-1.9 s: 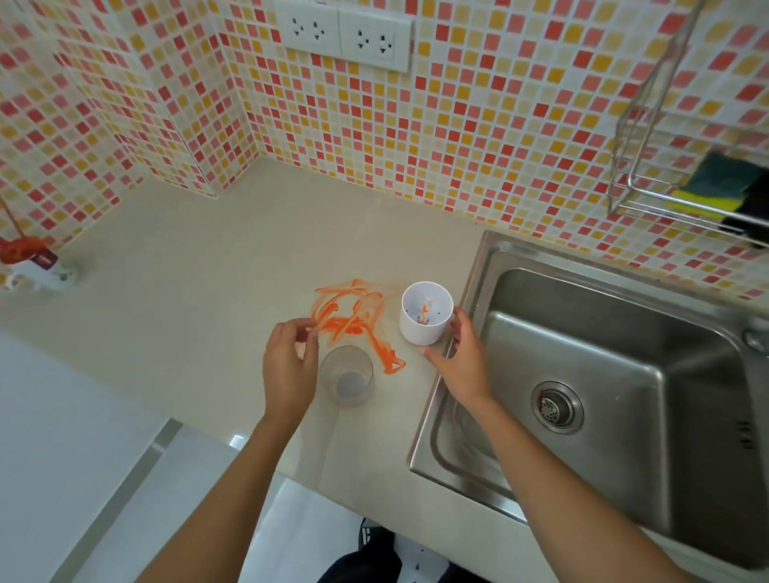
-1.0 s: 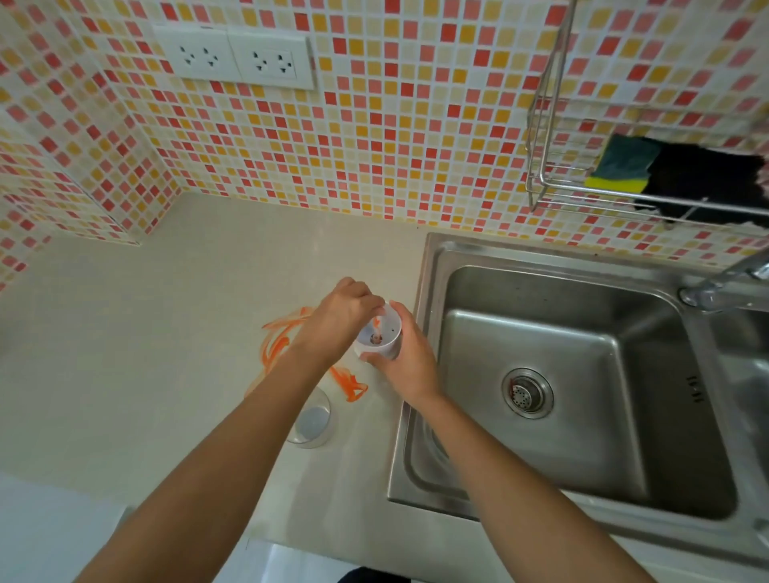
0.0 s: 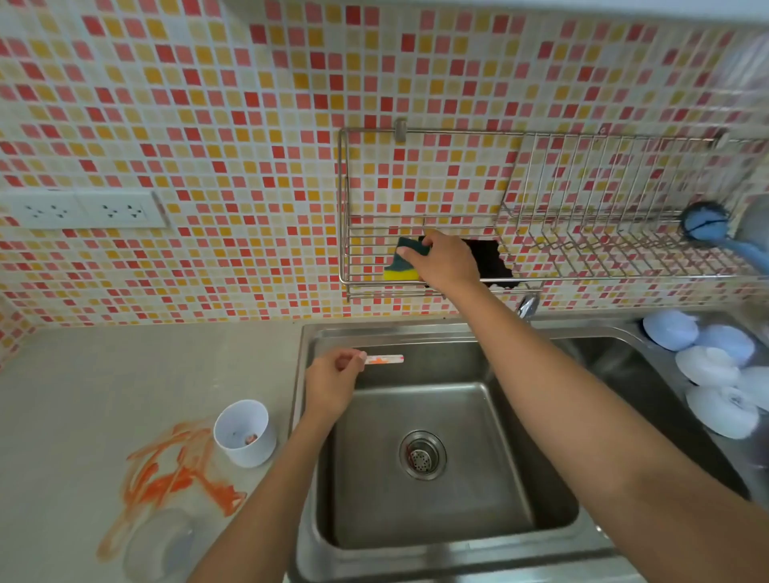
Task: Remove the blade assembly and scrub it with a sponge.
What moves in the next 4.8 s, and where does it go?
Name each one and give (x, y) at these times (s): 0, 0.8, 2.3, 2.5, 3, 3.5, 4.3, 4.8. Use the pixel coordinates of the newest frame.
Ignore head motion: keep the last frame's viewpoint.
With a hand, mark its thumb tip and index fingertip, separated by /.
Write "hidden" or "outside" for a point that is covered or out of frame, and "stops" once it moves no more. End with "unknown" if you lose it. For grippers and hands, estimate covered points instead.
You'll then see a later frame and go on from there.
small white stick (blade assembly): (382, 359) (417, 362) (421, 370) (424, 375) (426, 370) (416, 372) (422, 381) (413, 377)
yellow and green sponge: (406, 260) (458, 341) (443, 366) (441, 368) (445, 363) (435, 366) (442, 370) (430, 370)
left hand: (361, 353)/(363, 361) (398, 354)/(405, 370) (415, 356)/(421, 369) (419, 361)/(424, 375) (423, 372)/(425, 365) (422, 366)/(423, 364) (411, 361)/(419, 388) (405, 356)/(410, 385)
right hand: (397, 251)/(422, 245) (459, 349)/(468, 311) (440, 381)/(435, 354) (439, 384)/(435, 358) (447, 373)/(441, 353) (440, 387)/(429, 359) (443, 391)/(439, 364) (428, 387)/(424, 363)

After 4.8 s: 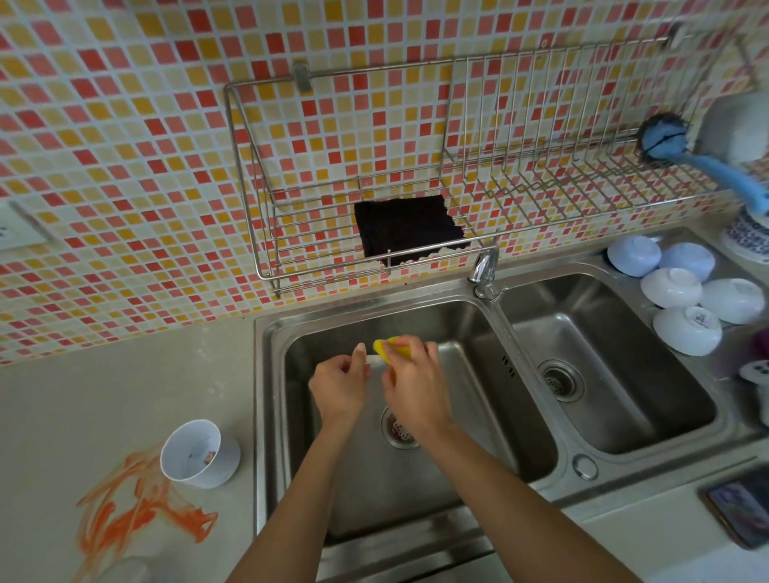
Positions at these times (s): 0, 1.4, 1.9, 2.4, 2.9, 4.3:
small white stick (blade assembly): (374, 359) (392, 345) (389, 363) (441, 353) (470, 309) (463, 298)
yellow and green sponge: (390, 350) (415, 333) (408, 354) (472, 355) (496, 306) (481, 339)
left hand: (358, 343)/(368, 373) (379, 348)/(381, 365) (380, 356)/(391, 373) (423, 356)/(427, 371) (458, 311)/(452, 308) (448, 305)/(442, 292)
right hand: (389, 371)/(381, 346) (414, 349)/(408, 325) (406, 378)/(401, 347) (474, 365)/(474, 339) (494, 309)/(500, 284) (483, 319)/(474, 321)

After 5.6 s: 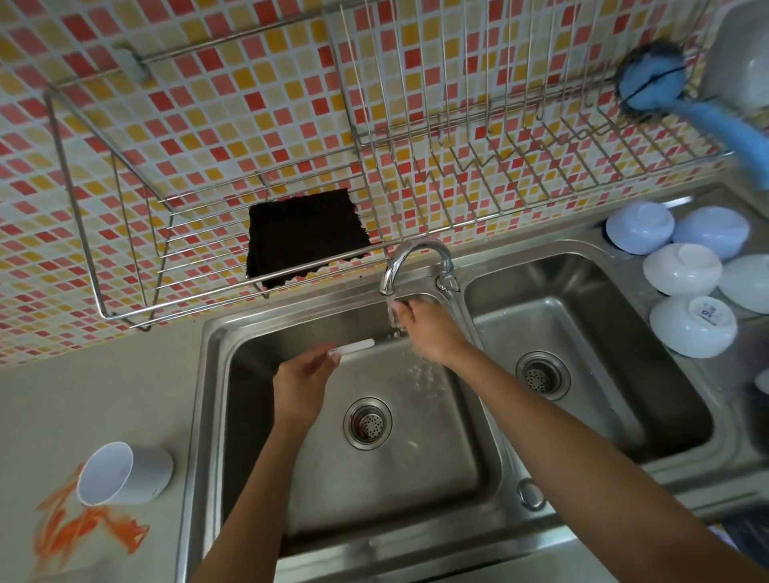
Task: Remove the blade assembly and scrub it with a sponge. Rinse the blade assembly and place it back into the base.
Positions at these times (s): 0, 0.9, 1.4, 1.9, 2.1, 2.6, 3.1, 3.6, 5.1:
white cylindrical appliance housing: (124, 474) (124, 474) (124, 474) (124, 474) (124, 474) (124, 474) (124, 474) (126, 472) (73, 560)
small white stick (blade assembly): (353, 347) (357, 395) (317, 430) (228, 420) (190, 427) (127, 442) (66, 480) (89, 488) outside
yellow and green sponge: hidden (458, 399) (399, 404) (206, 277) (199, 231) (205, 261) stops
left hand: (336, 356)/(333, 345) (342, 378)/(339, 396) (315, 429)/(311, 425) (210, 412)/(214, 407) (167, 422)/(173, 415) (102, 441)/(113, 435) (40, 479)/(49, 475) (71, 484)/(80, 477) outside
right hand: (395, 299)/(404, 330) (431, 355)/(438, 352) (405, 400)/(397, 389) (211, 248)/(219, 227) (215, 220)/(228, 202) (168, 225)/(184, 200) (117, 528)/(159, 432) (90, 518)/(113, 451) outside/(64, 518)

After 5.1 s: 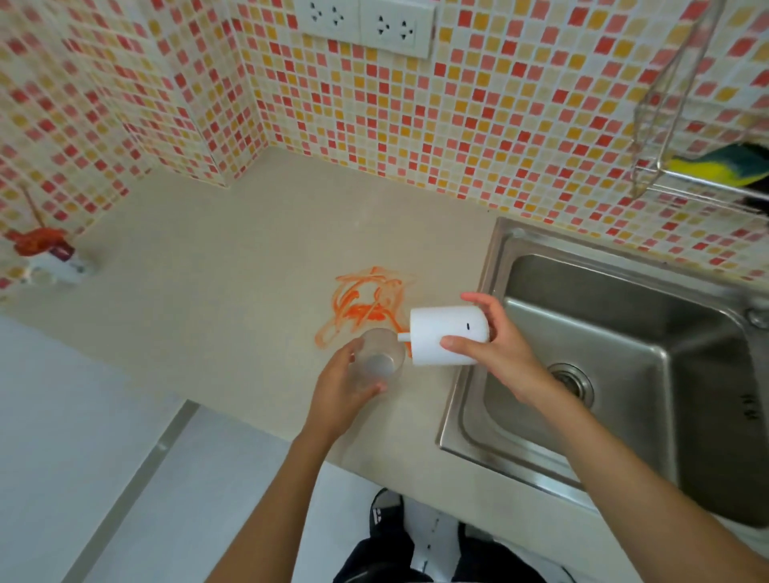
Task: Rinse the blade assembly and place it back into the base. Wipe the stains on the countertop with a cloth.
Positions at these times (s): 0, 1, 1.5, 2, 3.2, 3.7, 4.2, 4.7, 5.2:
white cylindrical appliance housing: (448, 335) (383, 348) (383, 348) (390, 344) (390, 344) (390, 344) (390, 344) (384, 346) (302, 286)
clear plastic cup: (377, 358) (360, 362) (365, 371) (385, 374) (385, 374) (385, 374) (385, 374) hidden hidden
black cloth: (758, 192) (758, 192) (758, 192) (758, 192) (675, 180) outside (506, 281) (440, 333) (394, 365)
left hand: (386, 387)/(364, 340) (388, 384)/(370, 334) (391, 380)/(370, 334) (342, 324)/(316, 283) outside/(750, 133) (739, 227)/(714, 153) (434, 333)/(383, 285) (410, 372)/(364, 320) (344, 309)/(291, 277)
right hand: (440, 346)/(460, 301) (372, 386)/(393, 302) (377, 377)/(391, 313) (483, 316)/(506, 260) outside outside (546, 276)/(546, 255) (433, 339)/(430, 321) (358, 357)/(367, 328)

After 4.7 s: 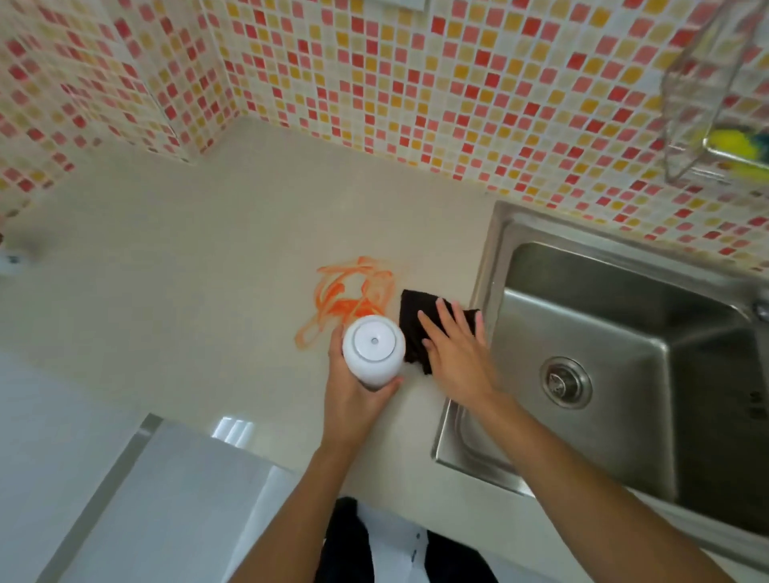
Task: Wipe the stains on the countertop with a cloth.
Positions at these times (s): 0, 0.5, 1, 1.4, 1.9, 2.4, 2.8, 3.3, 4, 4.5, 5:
white cylindrical appliance housing: (374, 350) (276, 282) (258, 242) (259, 205) (261, 196) (291, 182) (290, 181) (282, 176) (264, 168) (264, 151) (305, 178)
black cloth: (433, 327) (381, 358) (374, 370) (388, 263) (389, 227) (402, 235) (381, 319) (363, 372) (422, 235) (320, 320) (319, 334)
left hand: (402, 379)/(350, 321) (327, 309)/(264, 271) (303, 273)/(244, 231) (297, 243)/(247, 195) (293, 231)/(252, 183) (319, 217)/(280, 171) (319, 214)/(281, 173) (311, 209)/(270, 171) (302, 198)/(259, 164) (302, 183)/(255, 150) (337, 214)/(293, 174)
right hand: (428, 339)/(424, 318) (344, 360)/(353, 327) (344, 365)/(364, 330) (358, 255)/(382, 235) (360, 212)/(384, 197) (369, 219)/(391, 202) (347, 296)/(371, 270) (327, 347)/(356, 321) (396, 218)/(419, 205) (292, 302)/(315, 276) (292, 321)/(319, 295)

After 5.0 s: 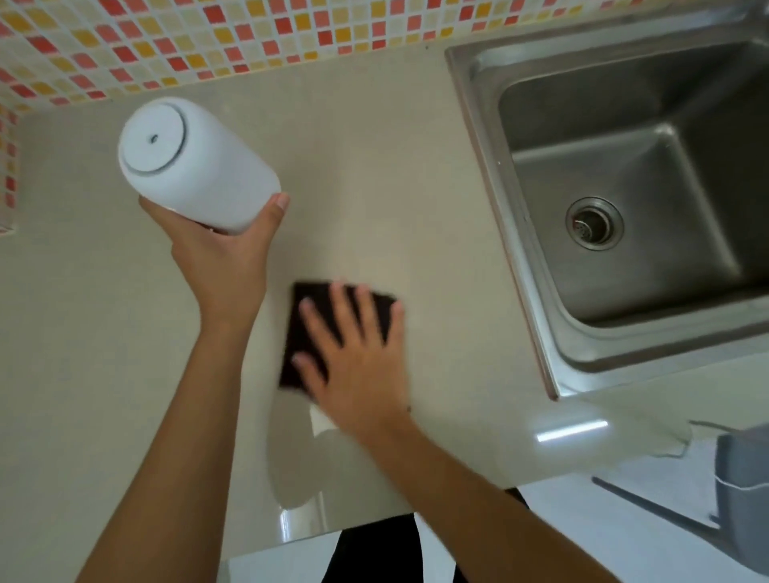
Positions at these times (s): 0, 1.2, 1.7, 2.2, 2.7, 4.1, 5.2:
white cylindrical appliance housing: (195, 165) (171, 203) (208, 187) (246, 181) (301, 232) (179, 202) (311, 229)
black cloth: (338, 338) (355, 186) (406, 306) (445, 395) (432, 206) (359, 381) (487, 210)
left hand: (281, 192)/(171, 168) (265, 233)/(150, 203) (294, 221)/(178, 190) (326, 219)/(222, 185) (360, 263)/(267, 225) (261, 222)/(148, 201) (364, 257)/(277, 213)
right hand: (308, 355)/(316, 303) (325, 198)/(337, 157) (372, 327)/(379, 273) (415, 413)/(421, 355) (402, 214)/(424, 171) (332, 409)/(329, 351) (496, 209)/(500, 179)

